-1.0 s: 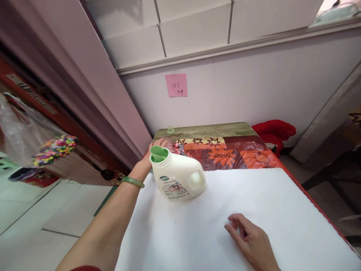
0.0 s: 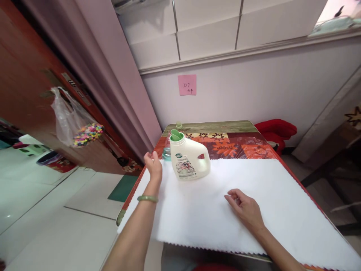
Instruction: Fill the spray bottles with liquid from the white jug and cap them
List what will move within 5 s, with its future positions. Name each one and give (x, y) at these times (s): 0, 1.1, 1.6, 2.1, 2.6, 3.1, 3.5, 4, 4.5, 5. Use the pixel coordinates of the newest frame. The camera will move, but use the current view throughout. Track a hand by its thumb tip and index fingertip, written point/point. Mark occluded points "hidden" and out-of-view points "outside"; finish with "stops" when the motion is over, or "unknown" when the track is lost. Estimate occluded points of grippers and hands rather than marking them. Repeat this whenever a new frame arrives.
white jug with green spout: (188, 158) (172, 174) (164, 172) (158, 170) stops
right hand: (227, 196)/(229, 197) (230, 197)/(231, 198) (230, 198)/(231, 198) (237, 193)/(238, 185) (263, 192)/(274, 180) (256, 194)/(267, 182) (234, 196)/(232, 184) (241, 197)/(242, 187) (242, 147)/(231, 172) unknown

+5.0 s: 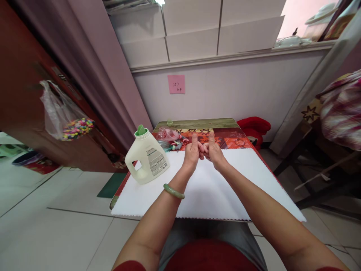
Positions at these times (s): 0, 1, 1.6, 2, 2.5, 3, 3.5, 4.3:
pink translucent spray bottle: (168, 135) (172, 131) (187, 129) (199, 150) (205, 158) (201, 156) (202, 154) (191, 155)
pink and grey trigger spray head: hidden hidden (198, 126) (193, 140) (190, 140) (190, 142) (193, 143) (196, 143)
left hand: (194, 133)/(202, 151) (176, 134)/(174, 126) (188, 137)/(181, 128) (204, 157)/(195, 152) (191, 144)/(197, 145) (196, 147)/(193, 146) (208, 161)/(195, 153) (202, 164)/(189, 155)

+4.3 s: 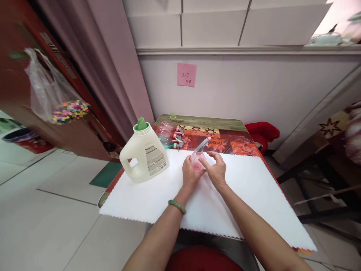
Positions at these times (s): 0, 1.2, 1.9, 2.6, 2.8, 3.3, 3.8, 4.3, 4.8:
pink and grey trigger spray head: (202, 145) (208, 135) (227, 151) (226, 158) (226, 158) (227, 160) (230, 159) stops
left hand: (206, 170)/(193, 156) (204, 171)/(193, 158) (206, 170)/(191, 155) (203, 168)/(192, 156) (204, 167)/(191, 157) (205, 169)/(193, 157) (195, 166)/(191, 156) (160, 171)/(148, 162) (135, 162)/(132, 162)
right hand: (201, 158)/(207, 154) (197, 145)/(202, 143) (227, 154)/(230, 157) (229, 160)/(229, 163) (232, 160)/(232, 162) (224, 162)/(224, 156) (198, 165)/(207, 154) (202, 164)/(216, 154) (214, 163)/(221, 155)

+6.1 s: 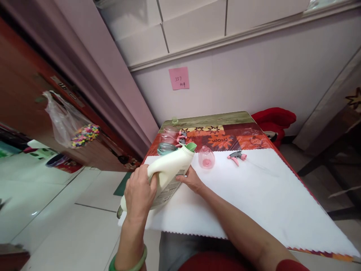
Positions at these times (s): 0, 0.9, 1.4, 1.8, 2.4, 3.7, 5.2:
white jug with green spout: (162, 177) (162, 177) (158, 176) (157, 174) (156, 172) (155, 169) (154, 167)
left hand: (155, 172)/(151, 171) (165, 194)/(156, 182) (160, 190)/(148, 178) (161, 188)/(148, 175) (159, 188)/(147, 174) (158, 184)/(144, 169) (158, 182)/(145, 167)
right hand: (175, 179)/(177, 164) (180, 174)/(181, 165) (184, 169)/(181, 163) (185, 167)/(180, 163) (185, 166)/(179, 163) (186, 165)/(183, 162) (187, 164)/(183, 162)

